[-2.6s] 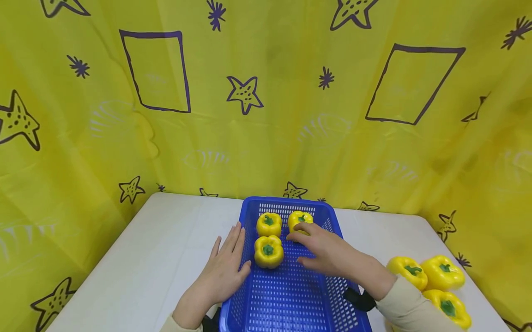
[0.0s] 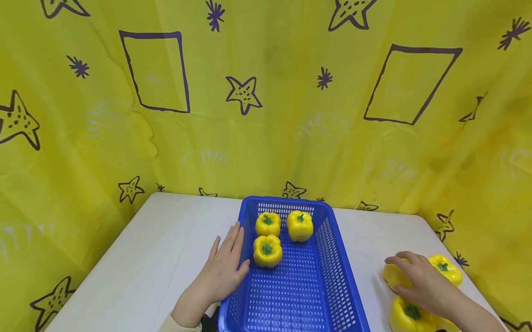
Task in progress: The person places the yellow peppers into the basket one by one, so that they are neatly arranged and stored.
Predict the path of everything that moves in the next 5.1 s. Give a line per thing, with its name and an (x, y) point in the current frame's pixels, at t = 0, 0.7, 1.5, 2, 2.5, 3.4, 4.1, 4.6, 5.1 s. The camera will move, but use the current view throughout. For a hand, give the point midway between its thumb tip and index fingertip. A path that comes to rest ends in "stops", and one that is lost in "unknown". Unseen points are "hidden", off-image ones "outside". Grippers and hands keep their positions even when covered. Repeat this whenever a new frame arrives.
yellow bell pepper: (401, 276) (402, 275) (396, 275) (392, 268) (387, 259) (369, 238) (347, 231) (329, 235) (317, 242)
right hand: (392, 277) (394, 272) (389, 272) (386, 268) (382, 261) (365, 240) (344, 233) (327, 236) (314, 242)

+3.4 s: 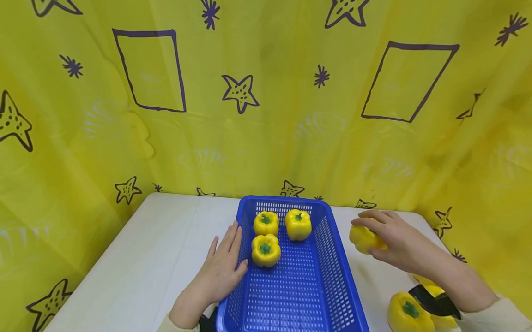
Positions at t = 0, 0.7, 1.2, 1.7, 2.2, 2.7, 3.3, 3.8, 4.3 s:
yellow bell pepper: (367, 237) (345, 230) (328, 234) (316, 241) (309, 246) (303, 250) stops
right hand: (364, 239) (343, 232) (326, 235) (313, 242) (306, 248) (301, 252) (299, 255) (301, 255) (313, 248)

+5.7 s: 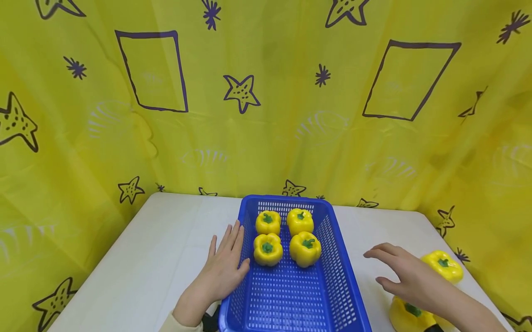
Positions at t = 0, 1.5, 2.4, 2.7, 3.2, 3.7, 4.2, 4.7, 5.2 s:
yellow bell pepper: (411, 315) (410, 313) (401, 309) (399, 303) (389, 279) (370, 262) (351, 252) (330, 255) (315, 264)
right hand: (374, 272) (402, 314) (392, 311) (391, 300) (383, 280) (364, 263) (346, 258) (326, 261) (310, 271)

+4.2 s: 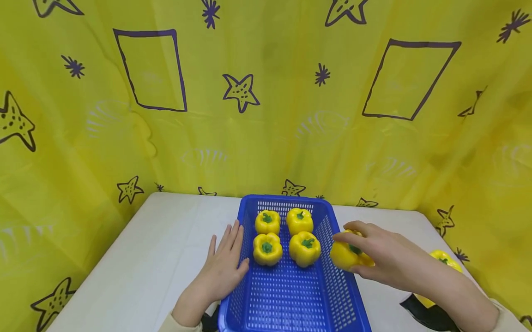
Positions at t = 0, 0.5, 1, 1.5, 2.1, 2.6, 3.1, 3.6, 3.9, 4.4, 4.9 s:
yellow bell pepper: (351, 253) (330, 256) (314, 264) (301, 272) (282, 275) (274, 279) (270, 282) (268, 280) (263, 279) stops
right hand: (345, 258) (325, 261) (309, 271) (296, 279) (275, 277) (269, 282) (265, 286) (264, 280) (272, 278) (295, 270) (322, 262)

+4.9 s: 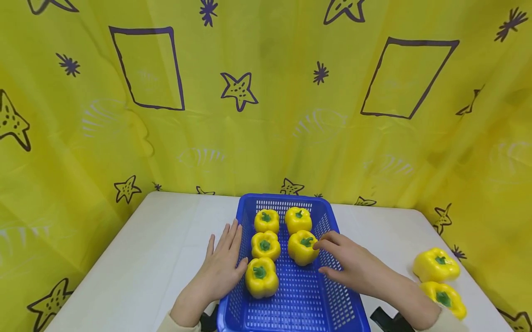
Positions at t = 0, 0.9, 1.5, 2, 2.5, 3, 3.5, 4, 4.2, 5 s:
yellow bell pepper: (436, 266) (436, 266) (436, 266) (431, 262) (429, 261) (430, 263) (429, 261) (418, 251) (412, 246) (398, 237)
right hand: (321, 261) (369, 258) (409, 253) (427, 259) (435, 260) (430, 260) (426, 256) (414, 248) (408, 245) (394, 240)

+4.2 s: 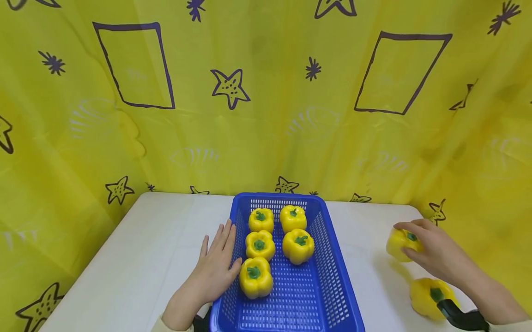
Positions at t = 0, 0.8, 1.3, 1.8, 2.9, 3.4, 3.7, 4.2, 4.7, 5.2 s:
yellow bell pepper: (405, 243) (390, 235) (376, 232) (357, 232) (320, 254) (312, 265) (310, 269) (309, 274) stops
right hand: (403, 242) (388, 238) (374, 235) (355, 241) (317, 262) (309, 275) (307, 277) (308, 280) (310, 279) (312, 276)

